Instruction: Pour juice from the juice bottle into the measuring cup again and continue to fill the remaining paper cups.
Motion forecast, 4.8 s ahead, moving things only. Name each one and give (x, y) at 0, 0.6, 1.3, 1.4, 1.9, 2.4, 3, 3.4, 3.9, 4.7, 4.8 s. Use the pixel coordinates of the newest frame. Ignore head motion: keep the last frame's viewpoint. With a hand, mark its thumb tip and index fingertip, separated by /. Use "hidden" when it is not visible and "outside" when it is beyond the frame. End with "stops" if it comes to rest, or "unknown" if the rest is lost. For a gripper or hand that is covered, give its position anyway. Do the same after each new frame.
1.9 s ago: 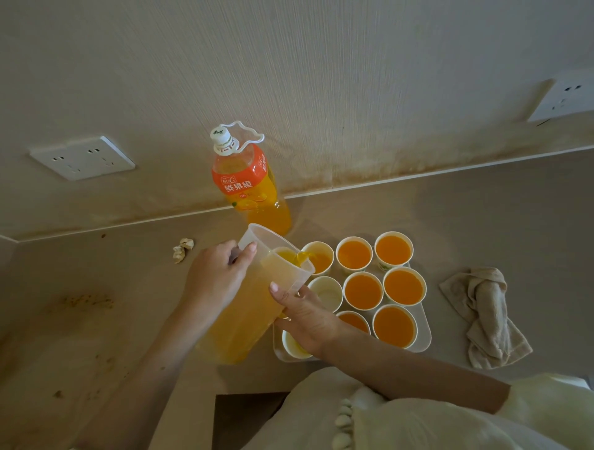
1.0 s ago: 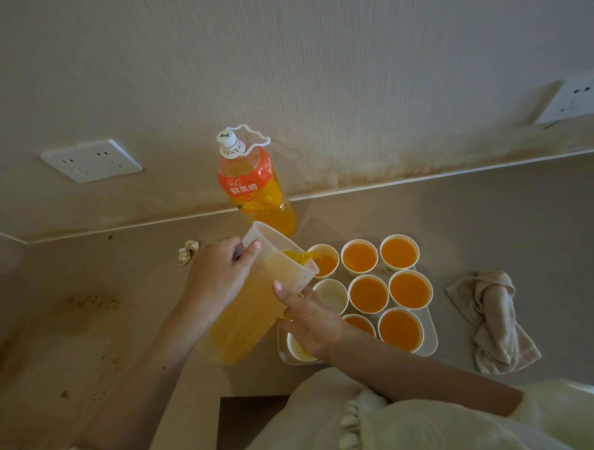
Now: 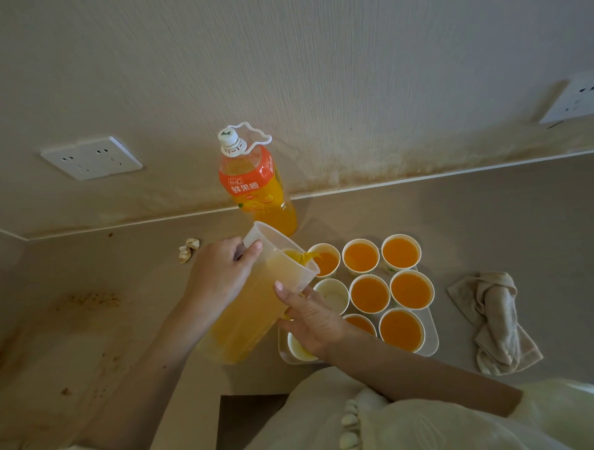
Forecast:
translucent plastic measuring cup: (258, 293) (259, 294) (259, 295) (259, 295) (258, 295) (258, 295) (258, 294) (259, 289) (260, 283) (232, 302) (232, 301)
left hand: (260, 237)/(238, 265) (259, 239)/(239, 265) (259, 239)/(240, 266) (259, 239)/(240, 266) (258, 239)/(240, 266) (259, 240)/(239, 267) (260, 237)/(240, 264) (259, 237)/(238, 263) (250, 240)/(231, 269) (222, 252)/(210, 281) (223, 252)/(209, 280)
right hand: (270, 290)/(270, 273) (271, 290)/(270, 274) (270, 290)/(271, 274) (270, 290)/(271, 274) (271, 291)/(271, 274) (270, 290)/(271, 275) (271, 290)/(270, 274) (271, 289)/(272, 269) (266, 287)/(277, 260) (241, 297)/(254, 281) (241, 296)/(254, 282)

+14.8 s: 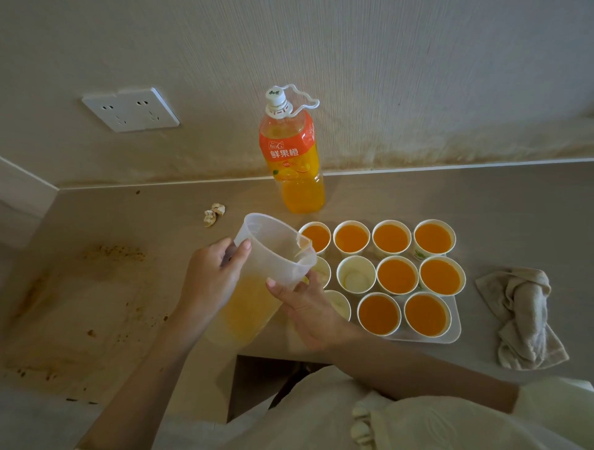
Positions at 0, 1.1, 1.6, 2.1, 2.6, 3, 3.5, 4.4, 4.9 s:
translucent plastic measuring cup: (258, 280) (264, 310) (262, 309) (261, 309) (258, 314) (257, 317) stops
left hand: (248, 239)/(229, 268) (266, 256)/(244, 286) (266, 252)/(245, 280) (265, 252)/(245, 281) (263, 256)/(243, 287) stops
right hand: (262, 285)/(284, 258) (277, 303)/(277, 287) (276, 299)/(275, 287) (277, 301)/(275, 287) (273, 303)/(275, 291) (273, 308)/(272, 291) stops

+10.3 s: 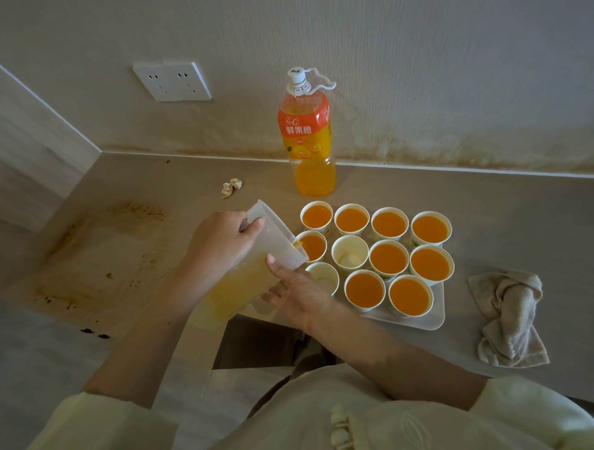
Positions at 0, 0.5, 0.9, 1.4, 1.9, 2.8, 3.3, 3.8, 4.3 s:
translucent plastic measuring cup: (244, 265) (259, 261) (281, 249) (289, 249) (292, 246) (287, 246) stops
left hand: (259, 214)/(238, 236) (261, 217)/(238, 240) (295, 205)/(267, 222) (318, 202)/(292, 217) (324, 201)/(301, 215) (324, 201)/(301, 216) (324, 201)/(301, 217) (327, 202)/(304, 217) (330, 200)/(305, 215)
right hand: (262, 258)/(267, 249) (263, 256)/(281, 247) (283, 248)/(303, 241) (311, 243)/(306, 240) (318, 241)/(310, 238) (317, 242)/(311, 236) (314, 244)/(309, 238) (315, 245)/(311, 242) (315, 245)/(310, 244)

